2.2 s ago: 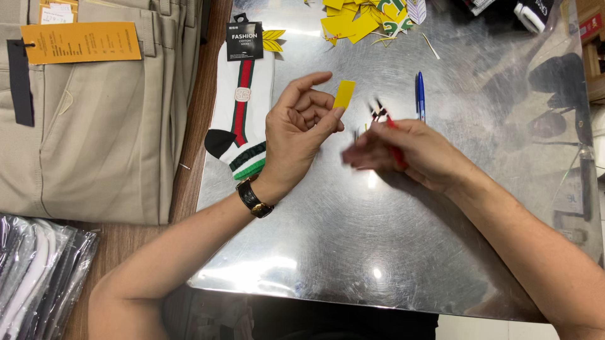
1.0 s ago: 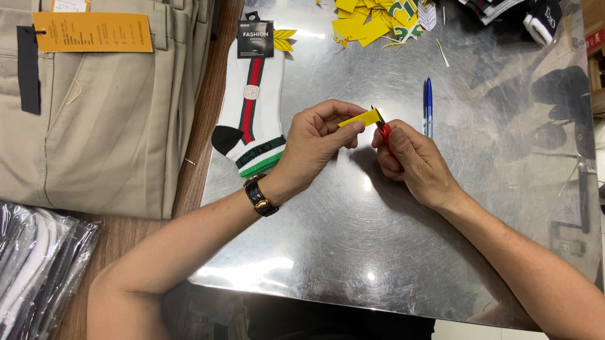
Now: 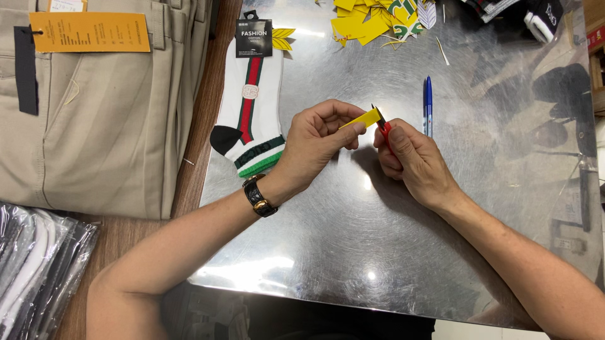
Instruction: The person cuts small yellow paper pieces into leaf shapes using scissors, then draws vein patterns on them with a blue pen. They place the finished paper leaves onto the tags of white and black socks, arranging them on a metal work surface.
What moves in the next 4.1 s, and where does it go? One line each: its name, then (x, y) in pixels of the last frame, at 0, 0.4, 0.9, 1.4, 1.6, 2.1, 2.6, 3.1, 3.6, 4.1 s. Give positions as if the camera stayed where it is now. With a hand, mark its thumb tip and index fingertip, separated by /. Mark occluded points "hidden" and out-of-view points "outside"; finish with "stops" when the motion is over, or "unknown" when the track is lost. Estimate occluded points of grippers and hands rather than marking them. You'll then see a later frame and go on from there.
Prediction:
small yellow paper piece: (362, 120) (362, 121) (368, 131) (356, 115) (357, 114) (357, 114) (355, 116) (355, 117) (357, 121) (359, 126)
red thread snips: (387, 133) (387, 130) (410, 123) (385, 149) (385, 148) (382, 146) (381, 142) stops
left hand: (359, 126)/(365, 116) (359, 127)/(366, 116) (364, 138)/(368, 119) (355, 124)/(356, 128) (354, 124)/(359, 127) (354, 125)/(359, 128) (354, 124)/(360, 125) (355, 126)/(361, 127) (357, 130)/(365, 128) (360, 137)/(365, 135)
right hand: (399, 132)/(376, 152) (395, 130)/(380, 154) (386, 131)/(382, 138) (395, 136)/(368, 149) (392, 137)/(368, 152) (389, 138)/(367, 154) (388, 136)/(368, 154) (388, 138)/(373, 157) (390, 138)/(376, 158) (391, 137)/(381, 160)

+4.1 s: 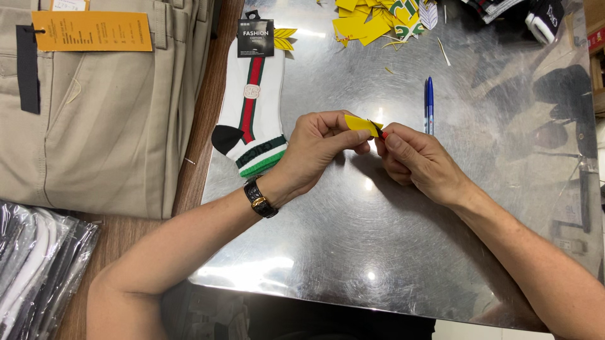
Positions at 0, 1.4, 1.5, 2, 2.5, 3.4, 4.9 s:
small yellow paper piece: (361, 125) (350, 102) (350, 109) (367, 120) (374, 164) (378, 153) (380, 150)
red thread snips: (385, 137) (395, 81) (421, 43) (392, 109) (481, 72) (477, 79) (477, 79)
blue ballpoint pen: (429, 110) (429, 110) (429, 110) (429, 110) (429, 110) (430, 38) (443, 131)
left hand: (362, 136)/(367, 134) (356, 117)/(356, 99) (360, 122)/(361, 109) (363, 140)/(373, 132) (367, 168)/(366, 164) (369, 191)/(378, 159) (374, 205)/(382, 163)
right hand: (394, 136)/(383, 159) (411, 66)/(395, 74) (413, 56)/(400, 56) (372, 122)/(368, 111) (461, 70)/(465, 63) (408, 52)/(407, 45) (404, 152)/(416, 149)

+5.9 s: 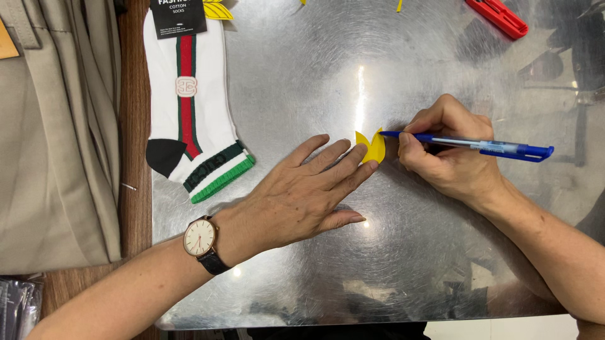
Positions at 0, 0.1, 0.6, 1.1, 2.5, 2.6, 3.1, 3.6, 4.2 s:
blue ballpoint pen: (467, 144) (468, 142) (485, 133) (478, 131) (476, 148) (476, 150) (468, 155) (467, 143) (463, 154)
right hand: (404, 134)/(417, 133) (405, 132)/(416, 132) (411, 124)/(423, 127) (407, 127)/(420, 127) (406, 150)/(421, 146) (405, 151)/(421, 148) (401, 159)/(417, 157) (402, 143)/(413, 143) (402, 161)/(416, 159)

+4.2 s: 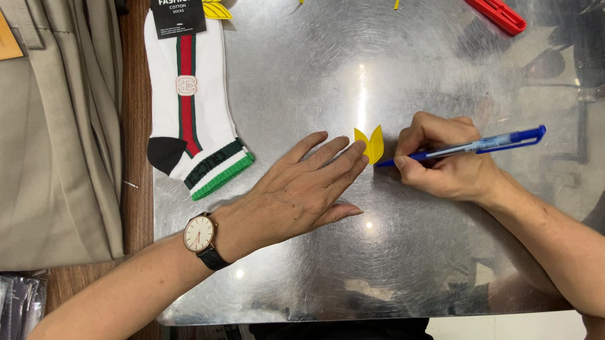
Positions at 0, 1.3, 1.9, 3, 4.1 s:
blue ballpoint pen: (460, 149) (459, 136) (459, 136) (453, 130) (449, 138)
right hand: (400, 158)/(414, 156) (398, 149)/(412, 145) (398, 147)/(411, 144) (393, 135)/(401, 132) (389, 137)/(400, 136)

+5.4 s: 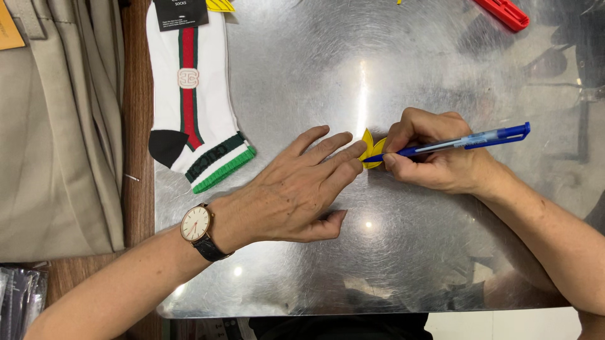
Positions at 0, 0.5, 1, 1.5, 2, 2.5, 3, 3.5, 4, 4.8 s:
blue ballpoint pen: (447, 144) (467, 135) (455, 146) (452, 140) (456, 137) (454, 142) (458, 142) (452, 145) stops
left hand: (338, 212)/(359, 171) (320, 199)/(364, 166) (322, 204)/(362, 169) stops
right hand: (386, 161)/(401, 156) (401, 150)/(412, 145) (394, 158)/(408, 152) (393, 149)/(403, 144) (396, 137)/(406, 132) (393, 146)/(404, 141) (396, 157)/(410, 150) (392, 163)/(406, 158) (389, 153)/(402, 146) (392, 159)/(403, 152)

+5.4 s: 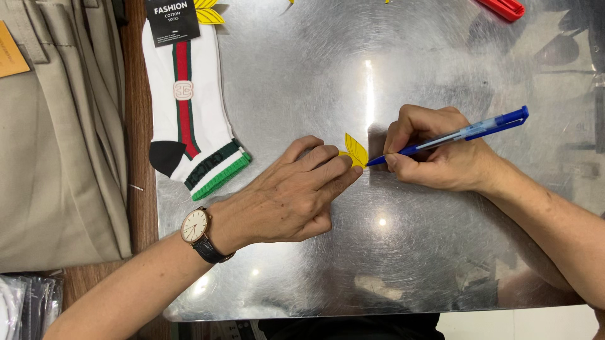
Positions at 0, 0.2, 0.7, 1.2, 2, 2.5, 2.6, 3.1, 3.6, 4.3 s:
small yellow paper piece: (355, 154) (356, 154) (355, 155) (356, 155) (369, 167) stops
left hand: (321, 206)/(359, 171) (321, 207)/(359, 171) (322, 207)/(359, 172) (323, 208)/(359, 171) (335, 214)/(359, 189) (334, 212)/(359, 188) (335, 212)/(360, 188) (335, 213)/(358, 190) (338, 213)/(359, 187) (336, 212)/(354, 188)
right hand: (388, 162)/(401, 155) (387, 161)/(400, 155) (387, 150)/(400, 144) (389, 158)/(401, 152) (393, 162)/(407, 155) (389, 157)/(403, 151) (390, 154)/(402, 149) (387, 152)/(400, 144) (398, 173)/(409, 168) (390, 170)/(402, 163)

